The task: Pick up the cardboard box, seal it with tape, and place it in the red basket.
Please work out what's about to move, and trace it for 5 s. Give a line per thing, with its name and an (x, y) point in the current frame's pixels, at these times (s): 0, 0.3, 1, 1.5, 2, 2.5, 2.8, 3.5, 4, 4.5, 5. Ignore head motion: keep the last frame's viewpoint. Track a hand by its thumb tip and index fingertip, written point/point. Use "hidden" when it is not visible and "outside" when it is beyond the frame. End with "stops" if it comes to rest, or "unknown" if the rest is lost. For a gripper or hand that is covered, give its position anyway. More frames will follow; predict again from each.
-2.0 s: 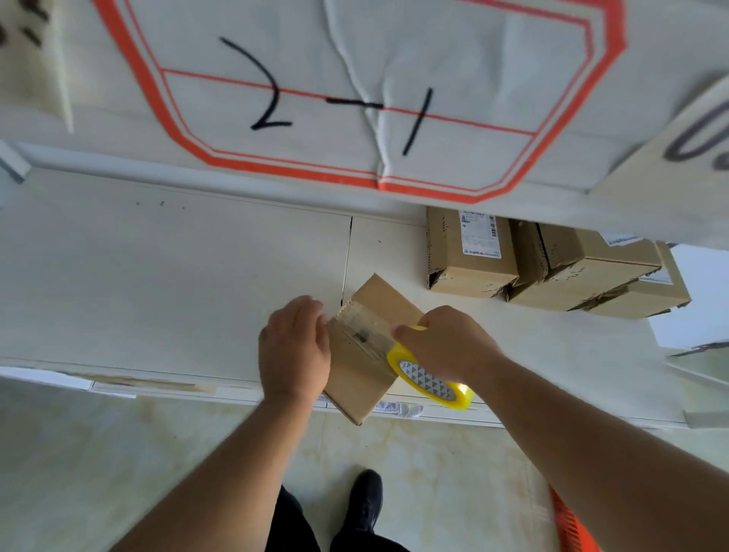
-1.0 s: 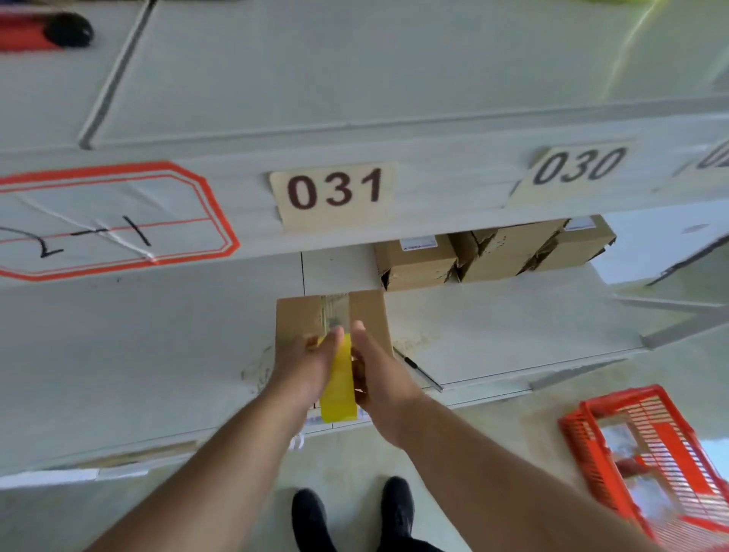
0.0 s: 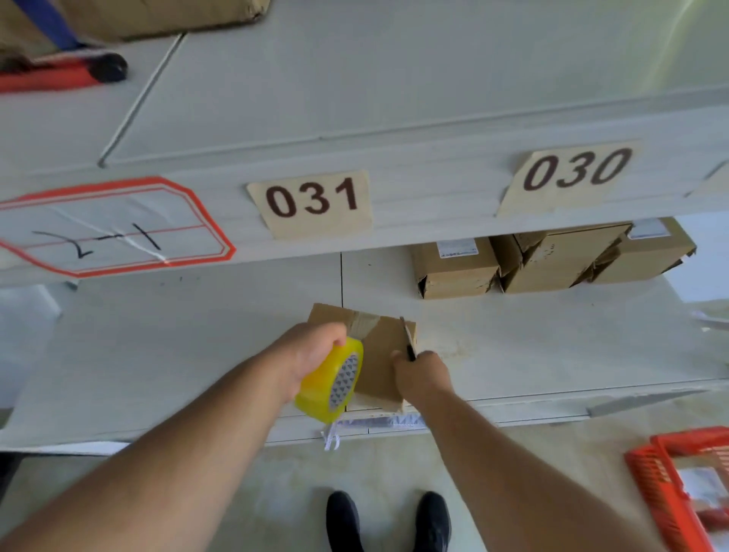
small taped cardboard box: (367, 351) (356, 357) (353, 361) (353, 361) (348, 362) (345, 361) (344, 363) stops
yellow tape roll: (330, 379) (315, 403) (313, 402) (325, 394) (324, 396) (322, 397) (322, 397) (320, 399) (318, 401) (317, 404) (320, 407)
slim metal knife: (410, 347) (399, 362) (396, 362) (395, 363) (383, 338) (366, 340) (362, 341) (360, 343) (362, 346) (448, 346) (452, 362)
left hand: (345, 341)/(338, 349) (354, 347)/(335, 362) (332, 359)/(344, 341) (337, 353)/(348, 339) (349, 346)/(355, 350) (346, 347)/(352, 351) (342, 345)/(349, 341) (338, 345)/(347, 341) (339, 345)/(347, 340) (337, 347)/(343, 346) (341, 350)/(347, 347)
right hand: (395, 351)/(406, 368) (387, 366)/(396, 384) (387, 365)/(401, 381) (385, 365)/(398, 382) (399, 342)/(395, 358) (380, 336)/(385, 350) (380, 342)/(379, 346) (378, 346)/(378, 348) (375, 344)/(374, 350) (460, 355)/(452, 365) (389, 309)/(395, 300)

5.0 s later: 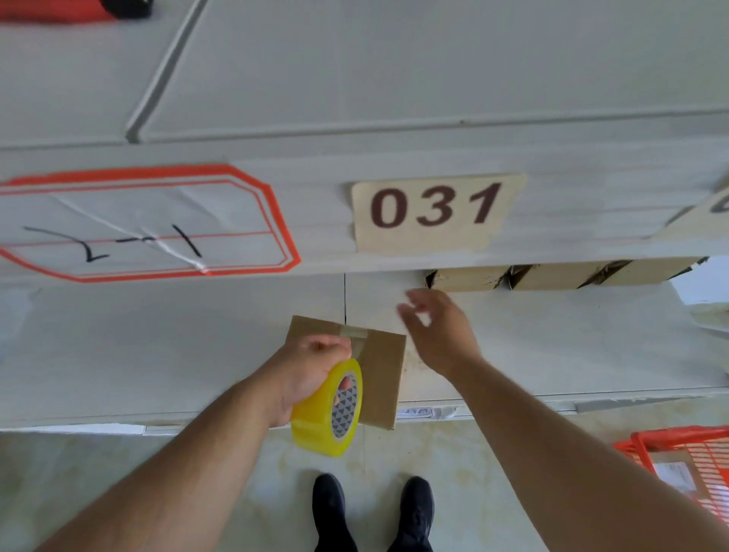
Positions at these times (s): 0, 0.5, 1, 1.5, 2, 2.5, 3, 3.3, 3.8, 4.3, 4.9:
small taped cardboard box: (358, 366) (353, 370) (347, 361) (384, 343) stops
yellow tape roll: (328, 406) (317, 413) (286, 409) (333, 425) (351, 514) outside outside outside outside outside outside
slim metal knife: (461, 362) (465, 379) stops
left hand: (352, 347)/(357, 343) (338, 352)/(348, 348) (283, 345)/(279, 325) (317, 382)/(288, 327) (326, 488)/(266, 362) outside/(179, 418) (169, 490)/(148, 439) (182, 482)/(166, 457) (169, 499)/(188, 429) (250, 486)/(245, 507) (189, 465)/(196, 448)
right hand: (401, 304)/(406, 294) (349, 331)/(370, 347) (345, 398)/(355, 370) (354, 373)/(351, 365) (353, 483)/(359, 383) outside/(273, 456) outside/(247, 515) outside/(234, 520) outside/(258, 511) outside/(253, 491) (273, 551)/(261, 493)

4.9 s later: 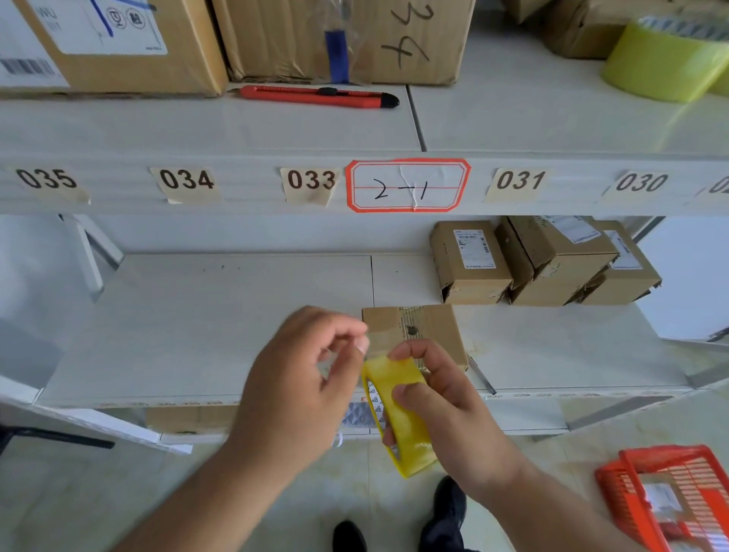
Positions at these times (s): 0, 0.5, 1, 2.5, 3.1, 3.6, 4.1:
small taped cardboard box: (413, 336) (413, 336) (413, 336) (413, 336) (406, 337) (406, 352) (416, 347)
yellow tape roll: (399, 414) (394, 406) (398, 406) (303, 338) (267, 335) stops
left hand: (357, 334)/(359, 327) (389, 346)/(382, 322) (384, 342)/(386, 343) (318, 347)/(304, 367) (373, 309)/(361, 299) (376, 365)/(376, 378) (380, 326)/(388, 345)
right hand: (400, 394)/(389, 364) (391, 387)/(378, 360) (393, 388)/(377, 364) (389, 352)/(387, 368) (445, 341)/(457, 332) (433, 353)/(430, 332) (377, 387)/(391, 355)

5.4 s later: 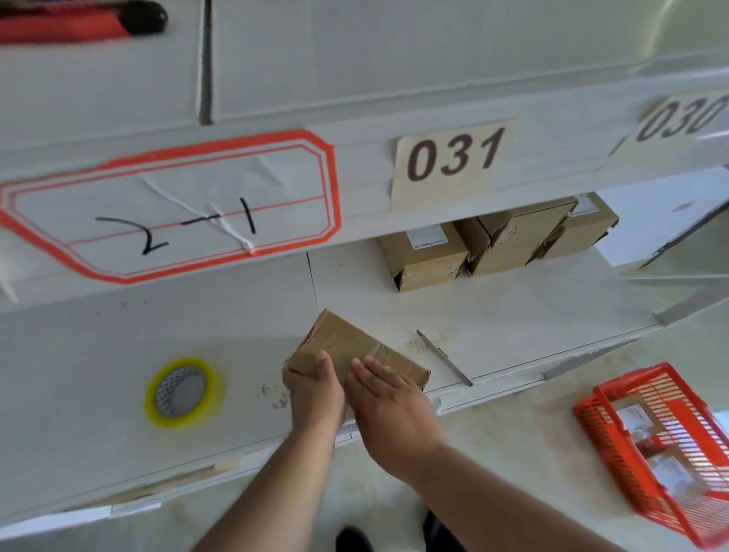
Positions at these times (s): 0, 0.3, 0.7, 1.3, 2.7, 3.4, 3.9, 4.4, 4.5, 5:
small taped cardboard box: (355, 362) (355, 361) (352, 371) (349, 373) (348, 365) (347, 372) (358, 360) (354, 371) (353, 372) (372, 341)
left hand: (319, 340)/(300, 361) (325, 349)/(299, 362) (323, 349)/(302, 363) (312, 391)/(336, 393) (313, 360)/(326, 361) (317, 364)/(335, 367) (325, 377)/(339, 374) (326, 379)/(336, 375) (325, 378)/(336, 375) (361, 404)/(382, 354)
right hand: (361, 407)/(352, 383) (356, 392)/(358, 355) (355, 346)/(374, 310) (347, 428)/(340, 405) (341, 417)/(341, 376) (370, 344)/(369, 359) (349, 412)/(349, 382) (361, 343)/(381, 323) (367, 355)/(382, 339) (412, 360)/(391, 383)

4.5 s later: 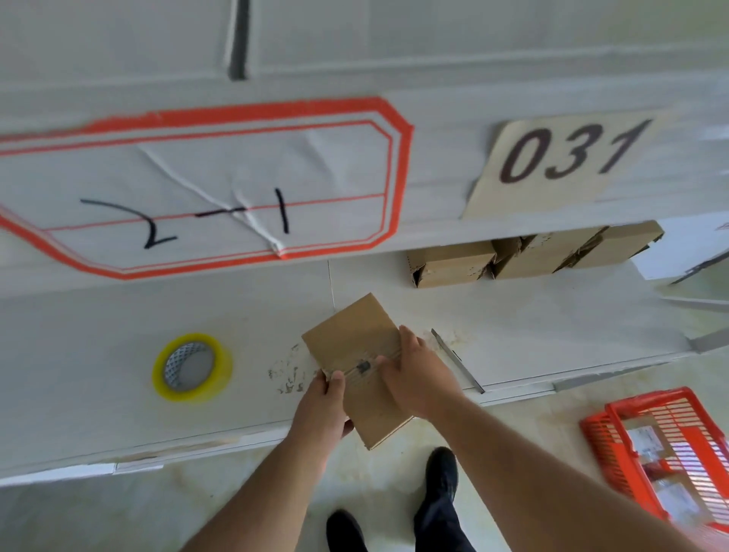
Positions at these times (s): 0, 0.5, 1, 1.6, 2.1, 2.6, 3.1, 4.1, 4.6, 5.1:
small taped cardboard box: (364, 369) (387, 339) (399, 363) (385, 365) stops
yellow tape roll: (193, 366) (193, 366) (193, 366) (188, 367) (216, 382) (279, 483) (372, 503) (535, 349) (516, 337) (512, 339)
left hand: (335, 370)/(345, 368) (368, 400)/(396, 353) (348, 406)/(359, 379) (200, 394)/(198, 374) (237, 381)/(247, 372) (233, 446)/(241, 416) (289, 457)/(294, 479) (294, 361)/(305, 380) (289, 357)/(297, 370) (292, 352)/(301, 367)
right hand: (380, 352)/(396, 336) (426, 362)/(401, 382) (449, 351)/(457, 319) (454, 350)/(465, 333) (270, 427)/(270, 375) (300, 519)/(320, 496) (345, 472)/(410, 462) (456, 337)/(524, 324) (447, 320)/(509, 321) (448, 325)/(507, 324)

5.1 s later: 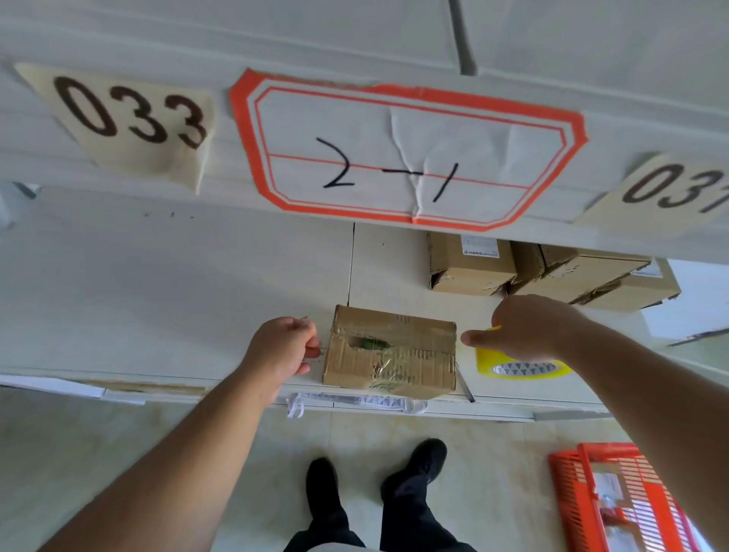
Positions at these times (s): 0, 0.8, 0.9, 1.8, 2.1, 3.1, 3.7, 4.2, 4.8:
small taped cardboard box: (391, 352) (391, 352) (391, 352) (401, 349) (402, 348) (390, 362) (388, 343) (388, 337) (378, 374)
yellow tape roll: (522, 356) (505, 371) (505, 371) (497, 373) (492, 370) (407, 325) (487, 356) (472, 363) (361, 343)
left hand: (309, 321)/(314, 337) (317, 333)/(326, 342) (321, 334)/(330, 346) (424, 390)/(404, 307) (438, 394)/(431, 311) (372, 383)/(376, 297) (371, 383)/(363, 291) (431, 385)/(455, 302) (339, 397)/(341, 308)
right hand: (462, 330)/(517, 343) (451, 344)/(491, 355) (452, 344)/(493, 357) (458, 347)/(497, 364) (457, 347)/(497, 371) (367, 304)/(397, 300) (442, 329)/(467, 331) (431, 331)/(452, 333) (325, 325)/(349, 314)

